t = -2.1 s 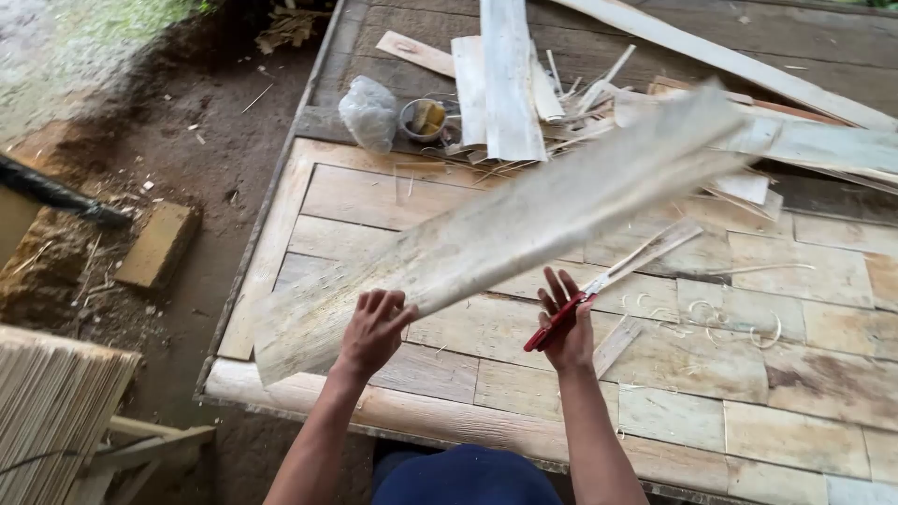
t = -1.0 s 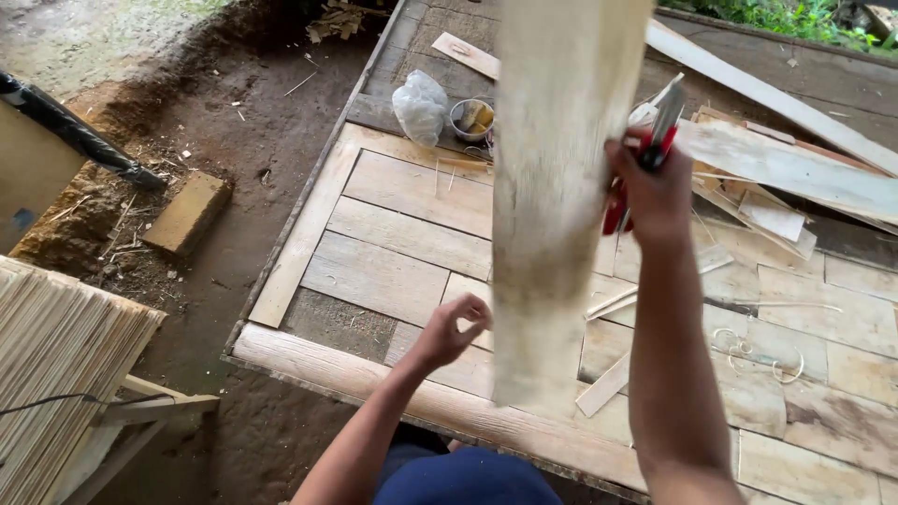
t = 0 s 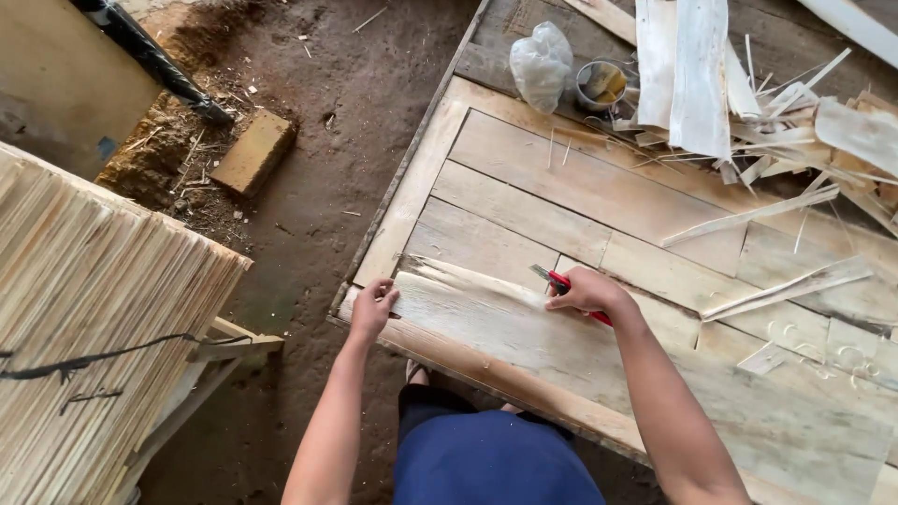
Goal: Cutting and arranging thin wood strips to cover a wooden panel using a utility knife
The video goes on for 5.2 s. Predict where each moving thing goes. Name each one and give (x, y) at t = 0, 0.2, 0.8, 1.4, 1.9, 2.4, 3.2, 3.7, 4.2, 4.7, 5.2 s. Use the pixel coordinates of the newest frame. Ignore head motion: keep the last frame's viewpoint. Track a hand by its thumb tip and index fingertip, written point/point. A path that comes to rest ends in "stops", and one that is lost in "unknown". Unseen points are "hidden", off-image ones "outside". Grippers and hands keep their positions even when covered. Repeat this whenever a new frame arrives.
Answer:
long wide wood veneer sheet: (610, 368) (583, 361) (568, 354) (568, 342) (589, 204) (647, 204) (460, 284) (450, 282) (500, 252) (510, 230) (514, 227)
red utility knife: (567, 289) (551, 297) (544, 292) (546, 287) (663, 188) (747, 260) (521, 329) (523, 344) (553, 354) (565, 317) (530, 224)
left hand: (393, 289)/(390, 280) (387, 291)/(386, 283) (396, 284)/(396, 275) (393, 280)/(393, 274) (393, 250)/(402, 252) (379, 237)/(400, 251) (394, 235)/(393, 227) (414, 247)/(408, 238) (464, 216)/(461, 211) (493, 194)/(490, 188) (504, 217)/(509, 198)
right hand: (548, 307)/(556, 304) (534, 315)/(542, 312) (526, 306)/(534, 304) (527, 300)/(535, 297) (625, 173)/(640, 182) (773, 218)/(764, 227) (530, 306)/(536, 311) (522, 316)/(528, 328) (561, 328)/(559, 332) (563, 293)/(562, 294) (519, 222)/(524, 237)

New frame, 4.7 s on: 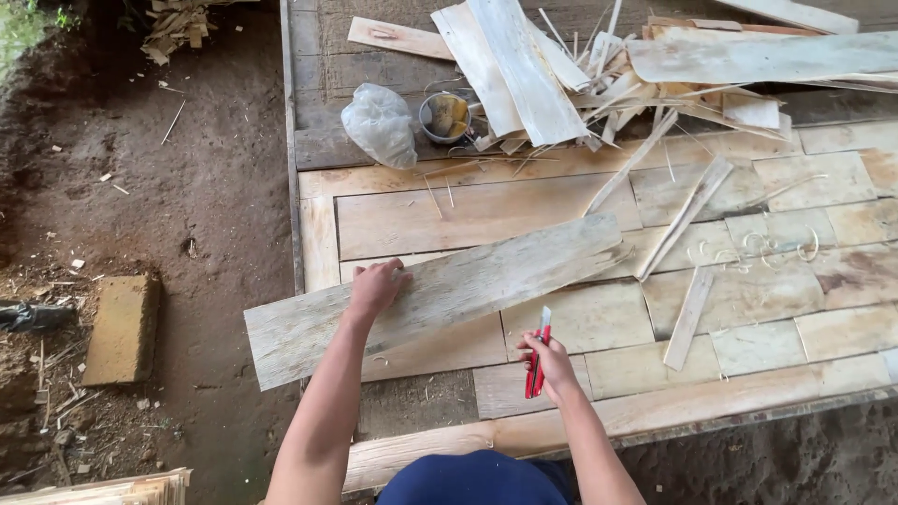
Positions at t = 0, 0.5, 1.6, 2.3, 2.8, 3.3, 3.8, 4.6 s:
red utility knife: (539, 356) (459, 283) (444, 272) (451, 293) (466, 346) (677, 344) (691, 359) (489, 311)
short narrow wood strip: (689, 317) (689, 317) (689, 317) (689, 317) (689, 317) (689, 317) (694, 304) (448, 277)
left hand: (409, 275)/(403, 269) (433, 296)/(426, 272) (433, 295)/(425, 271) (433, 297)/(424, 270) (433, 299)/(425, 270) (433, 298)/(424, 272) (428, 312)/(424, 275) (421, 308)/(418, 274)
right hand: (525, 335)/(524, 334) (449, 290)/(460, 297) (435, 279)/(448, 285) (444, 299)/(454, 306) (454, 350)/(463, 362) (652, 345)/(672, 347) (659, 348)/(690, 356) (465, 316)/(472, 312)

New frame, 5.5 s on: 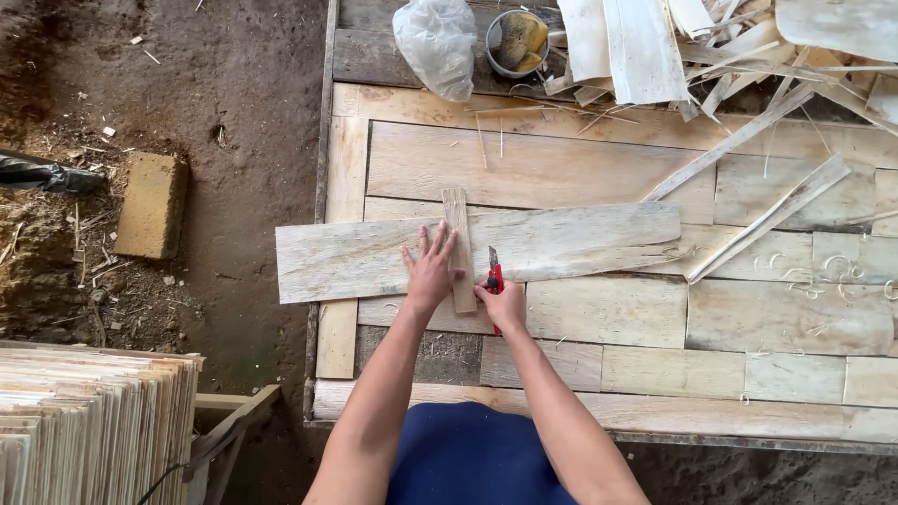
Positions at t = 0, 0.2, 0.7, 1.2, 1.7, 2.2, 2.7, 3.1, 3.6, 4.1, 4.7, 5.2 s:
red utility knife: (495, 285) (498, 285) (498, 284) (497, 283) (498, 282) (492, 283) (492, 287) (496, 287) (497, 286) (499, 287) (499, 284) (483, 250)
right hand: (475, 288)/(479, 285) (478, 289)/(481, 287) (476, 290)/(480, 288) (476, 288)/(480, 287) (481, 283)/(485, 285) (472, 295)/(477, 291) (470, 292)/(477, 291) (473, 295)/(480, 293) (475, 294)/(483, 292) (477, 295)/(486, 291) (476, 295)/(485, 290) (474, 256)/(480, 265)

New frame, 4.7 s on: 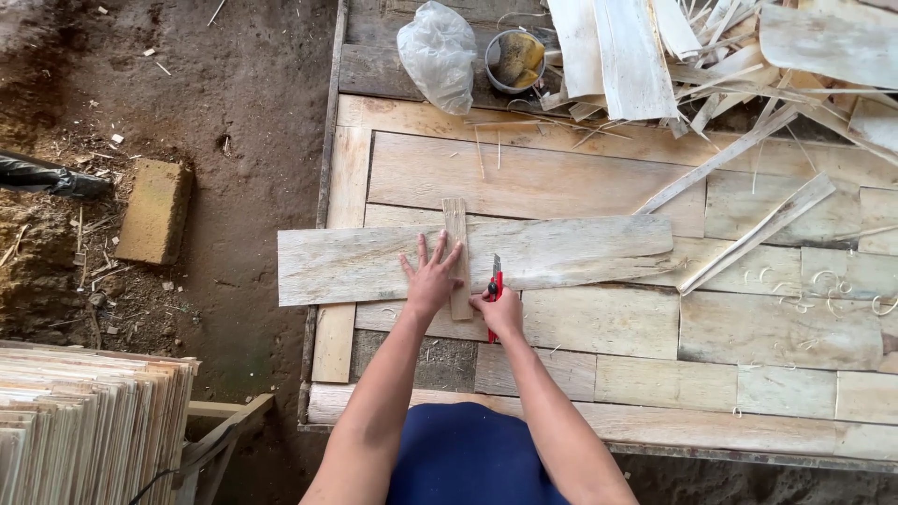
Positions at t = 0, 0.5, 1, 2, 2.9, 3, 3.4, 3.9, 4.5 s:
red utility knife: (495, 292) (481, 258) (471, 245) (469, 242) (484, 285) (480, 269) (468, 237) (470, 248) (476, 307)
right hand: (473, 302)/(482, 298) (471, 263)/(477, 272) (462, 251)/(469, 262) (456, 256)/(464, 267) (471, 290)/(479, 306) (467, 275)/(475, 288) (459, 244)/(468, 256) (460, 258)/(467, 272) (472, 311)/(477, 320)

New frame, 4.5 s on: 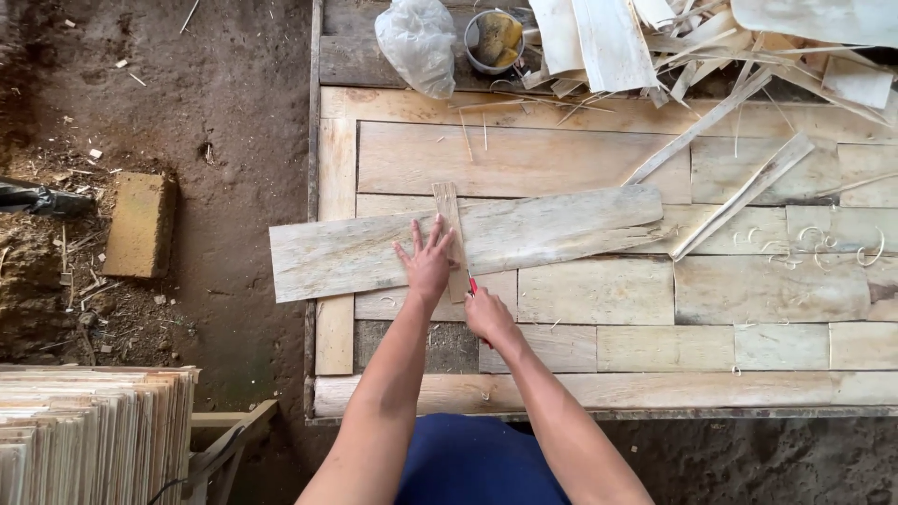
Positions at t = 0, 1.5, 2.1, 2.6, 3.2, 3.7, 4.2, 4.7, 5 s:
long wide wood veneer sheet: (469, 240) (469, 240) (469, 240) (469, 240) (474, 240) (473, 246) (494, 264) (497, 284) (488, 246)
red utility knife: (474, 290) (458, 221) (473, 287) (478, 278) (606, 302) (615, 333) (625, 401) stops
short narrow wood strip: (452, 243) (452, 243) (452, 243) (455, 245) (616, 273) (664, 316) (656, 319) stops
left hand: (458, 267)/(454, 234) (454, 267)/(454, 233) (456, 267)/(453, 234) (457, 264)/(447, 234) (456, 238)/(452, 207) (456, 225)/(453, 223) (485, 253)/(477, 237) (491, 300)/(485, 312) (460, 291)/(466, 294)
right hand: (470, 295)/(476, 304) (456, 236)/(462, 251) (462, 299)/(471, 310) (450, 289)/(476, 290) (565, 304)/(593, 309) (596, 326)/(615, 330) (550, 267)/(543, 260) (549, 293)/(561, 242) (540, 256)/(547, 245)

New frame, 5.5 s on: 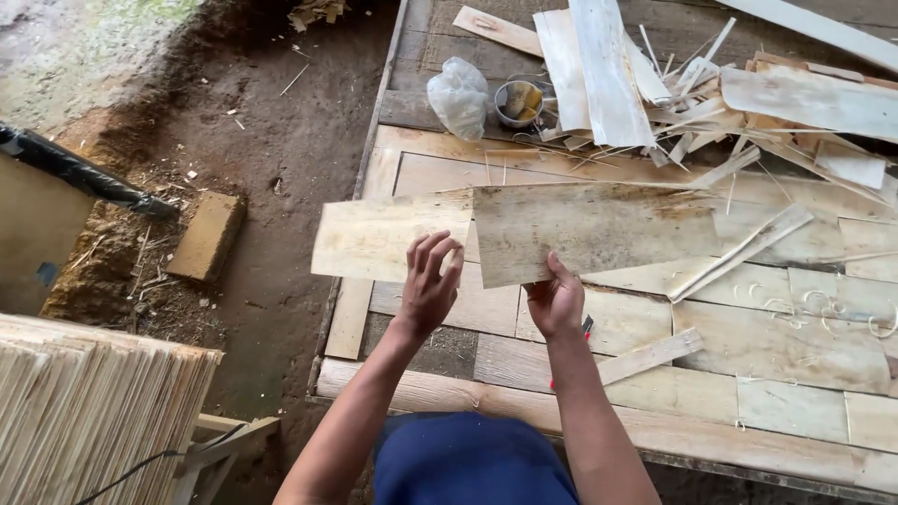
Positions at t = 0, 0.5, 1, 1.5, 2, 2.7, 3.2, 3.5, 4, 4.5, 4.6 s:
long wide wood veneer sheet: (484, 236) (498, 260) (522, 269) (489, 258) (483, 290) (482, 281) (471, 283) stops
red utility knife: (584, 334) (584, 334) (584, 334) (584, 334) (584, 334) (550, 286) (462, 202) (450, 198) (446, 204) (450, 226) (449, 228)
left hand: (450, 261)/(463, 250) (474, 226)/(477, 219) (509, 227)/(510, 232) (469, 225)/(469, 220) (464, 271)/(465, 267) (455, 289)/(459, 265) (461, 296)/(458, 261) stops
right hand: (554, 255)/(542, 248) (567, 264)/(559, 252) (572, 253)/(555, 242) (578, 256)/(580, 251) (561, 289)/(565, 294) (551, 344)/(560, 342) (474, 276)/(482, 280) (468, 273)/(477, 278) (467, 278)/(475, 280) (468, 290)/(478, 293) (470, 293)/(479, 295)

